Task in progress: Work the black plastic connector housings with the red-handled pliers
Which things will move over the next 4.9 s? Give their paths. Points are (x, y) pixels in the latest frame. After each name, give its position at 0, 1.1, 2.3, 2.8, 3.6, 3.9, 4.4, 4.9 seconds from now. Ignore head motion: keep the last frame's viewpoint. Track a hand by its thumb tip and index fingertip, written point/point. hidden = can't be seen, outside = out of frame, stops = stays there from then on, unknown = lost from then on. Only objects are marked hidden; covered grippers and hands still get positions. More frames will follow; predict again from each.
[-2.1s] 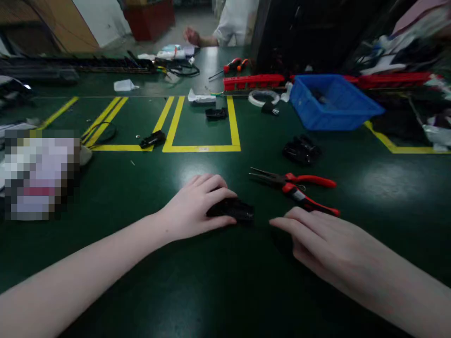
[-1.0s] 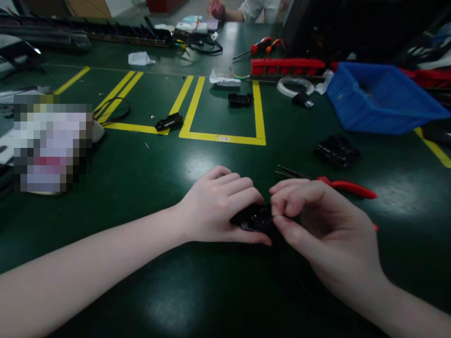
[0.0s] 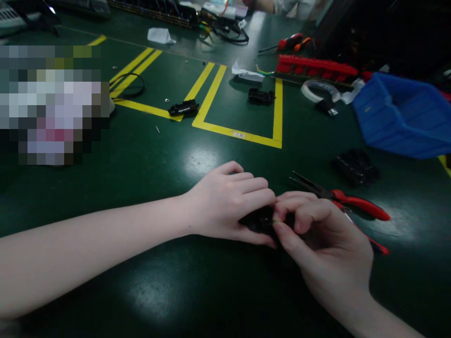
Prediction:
black plastic connector housing: (260, 221) (256, 222) (261, 219) (259, 221) (257, 221) (258, 221) (258, 224) (253, 212)
small metal pin: (271, 222) hidden hidden (273, 223) (273, 226) (273, 226) (270, 231) hidden
left hand: (279, 236)/(262, 206) (271, 237)/(261, 211) (285, 255)/(283, 213) (285, 261)/(281, 219) (282, 257)/(280, 216) (281, 258)/(280, 216) (280, 261)/(275, 218) (272, 233)/(264, 206)
right hand: (275, 220)/(298, 235) (272, 229)/(269, 232) (284, 217)/(282, 219) (275, 222)/(275, 225) (277, 220)/(276, 225) (280, 221)/(274, 222) (284, 232)/(276, 232) (271, 218)/(266, 219)

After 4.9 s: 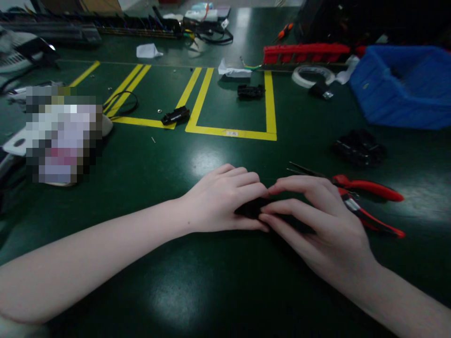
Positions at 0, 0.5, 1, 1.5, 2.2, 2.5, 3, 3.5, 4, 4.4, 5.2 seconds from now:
red-handled needle-nose pliers: (342, 187) (342, 187) (322, 168) (297, 125) (309, 123) (304, 126) (319, 117) (296, 132) (299, 138) (292, 141) (289, 146)
black plastic connector housing: (252, 208) (262, 192) (264, 186) (251, 166) (255, 166) (251, 166) (261, 143) (250, 146) (246, 156) (246, 160) (244, 160)
left hand: (272, 227)/(263, 201) (259, 198)/(270, 175) (256, 191)/(263, 186) (239, 163)/(246, 163) (240, 165)/(247, 165) (238, 170)/(245, 163) (252, 148)/(256, 143) (254, 154)/(256, 147) (257, 171)/(254, 158) (257, 174)/(272, 152) (257, 171)/(269, 153)
right hand: (268, 212)/(265, 214) (308, 206)/(309, 172) (313, 177)/(309, 154) (290, 131)/(293, 117) (297, 125)/(305, 121) (291, 132)/(296, 121) (303, 131)/(299, 119) (295, 145)/(288, 120) (298, 156)/(294, 136) (299, 146)/(292, 140) (300, 146)/(292, 142)

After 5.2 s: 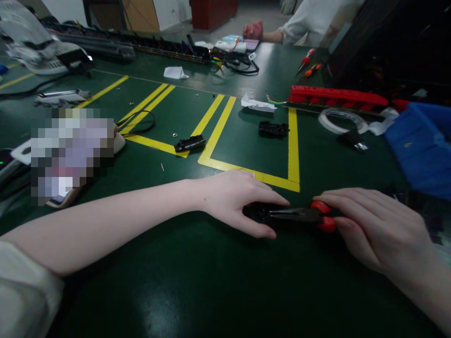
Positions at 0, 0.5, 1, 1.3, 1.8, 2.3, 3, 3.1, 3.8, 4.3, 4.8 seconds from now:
red-handled needle-nose pliers: (319, 216) (320, 218) (322, 219) (321, 220) (325, 215) (324, 213) (321, 218) (321, 217) (321, 219) (319, 218) (333, 212)
black plastic connector housing: (259, 213) (259, 214) (259, 215) (258, 215) (258, 214) (260, 213) (259, 214) (259, 214) (258, 216) (260, 215) (268, 208)
left hand: (274, 237)/(290, 211) (271, 235)/(291, 210) (271, 234)/(294, 207) (269, 233)/(292, 208) (271, 232)/(293, 211) (272, 235)/(291, 205) (271, 238)/(295, 208) (274, 237)/(295, 207) (272, 233)/(297, 208) (273, 228)/(298, 206) (271, 218)/(277, 211)
right hand: (331, 214)/(318, 203) (332, 212)/(318, 201) (335, 214)/(318, 191) (332, 216)/(314, 204) (336, 206)/(326, 197) (338, 206)/(322, 196) (333, 213)/(318, 205) (333, 212)/(319, 204) (332, 213)/(318, 206) (328, 212)/(320, 201) (318, 218)/(331, 195)

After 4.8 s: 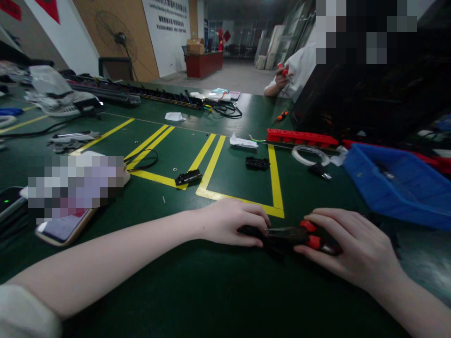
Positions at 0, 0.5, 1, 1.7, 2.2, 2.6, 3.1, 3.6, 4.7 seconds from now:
right hand: (299, 242)/(305, 220) (298, 235)/(299, 216) (295, 238)/(298, 224) (302, 237)/(297, 227) (307, 234)/(298, 229) (308, 233)/(300, 227) (307, 232)/(299, 226) (309, 233)/(301, 224) (308, 232)/(299, 228)

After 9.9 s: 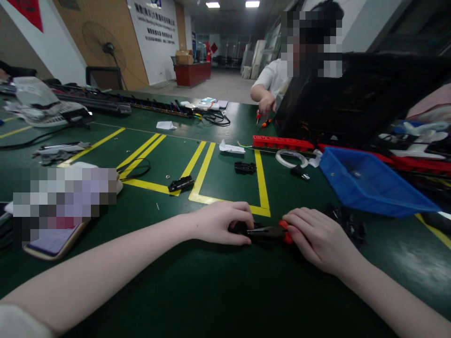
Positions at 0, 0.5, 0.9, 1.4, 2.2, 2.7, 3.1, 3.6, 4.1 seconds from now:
left hand: (248, 245)/(251, 233) (249, 244)/(251, 233) (248, 239)/(249, 234) (245, 233)/(249, 234) (247, 239)/(247, 235) (248, 237)/(248, 235) (248, 236)/(248, 236) (246, 246)/(248, 234) (247, 246)/(248, 235)

